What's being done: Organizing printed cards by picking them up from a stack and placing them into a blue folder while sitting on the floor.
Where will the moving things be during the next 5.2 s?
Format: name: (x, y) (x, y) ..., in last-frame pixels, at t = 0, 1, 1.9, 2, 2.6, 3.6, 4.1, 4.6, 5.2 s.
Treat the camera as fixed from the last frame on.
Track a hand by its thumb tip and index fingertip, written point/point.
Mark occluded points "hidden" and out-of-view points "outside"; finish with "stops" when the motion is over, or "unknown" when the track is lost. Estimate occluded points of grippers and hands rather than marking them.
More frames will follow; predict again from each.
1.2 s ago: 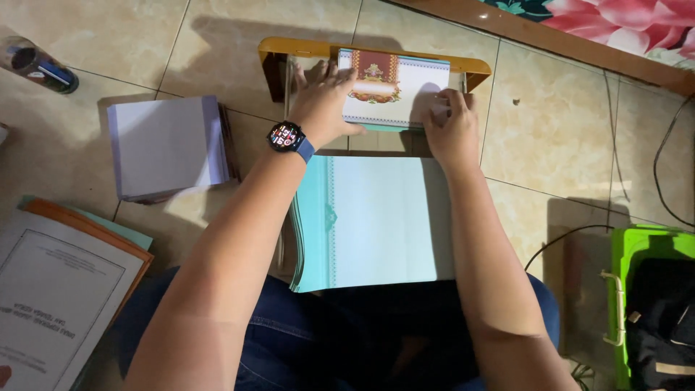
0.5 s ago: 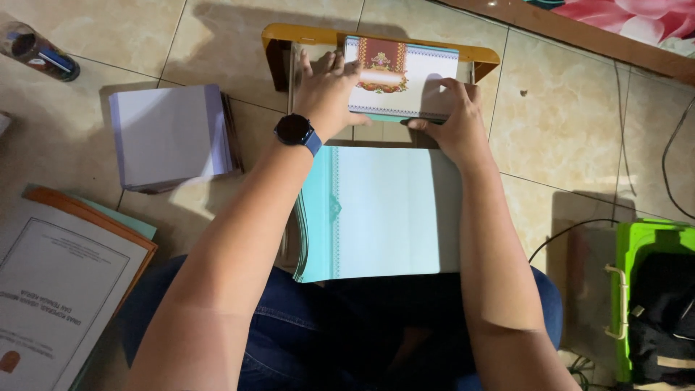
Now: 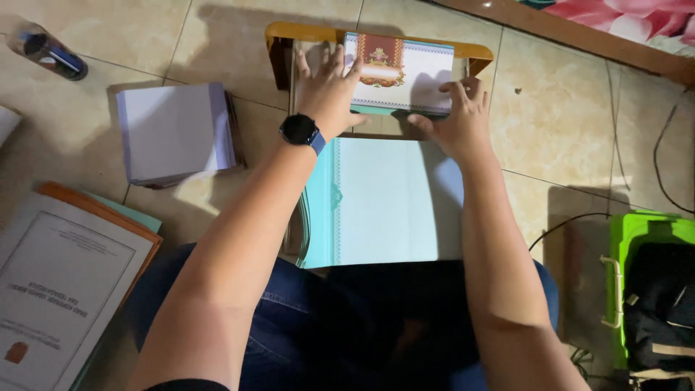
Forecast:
teal and white printed folding card: (395, 201) (395, 201) (423, 203) (419, 198) (376, 203) (367, 205) (369, 199) stops
left hand: (368, 121)/(359, 57) (403, 234)/(405, 223) (400, 229)/(399, 202) (404, 228)/(402, 199) (361, 179)/(362, 156) (372, 198)/(371, 161) (368, 188)/(364, 154) (357, 182)/(361, 150) (359, 185)/(362, 151)
right hand: (409, 118)/(444, 89) outside (516, 221)/(486, 193) (489, 212)/(449, 191) (388, 244)/(394, 221) (383, 197)/(387, 162) (390, 179)/(393, 142) (382, 197)/(386, 161) (381, 272)/(388, 230)

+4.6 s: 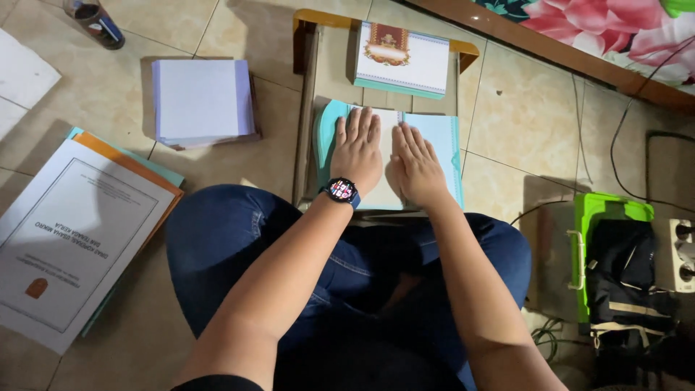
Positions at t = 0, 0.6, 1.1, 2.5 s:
teal and white printed folding card: (376, 159) (378, 161) (384, 163) (395, 139)
left hand: (372, 143)/(376, 116) (373, 146)/(377, 117) (371, 150)/(374, 121) (368, 139)/(357, 103)
right hand: (394, 158)/(397, 127) (393, 220)/(400, 182) (418, 174)/(413, 172) (423, 168)/(429, 149)

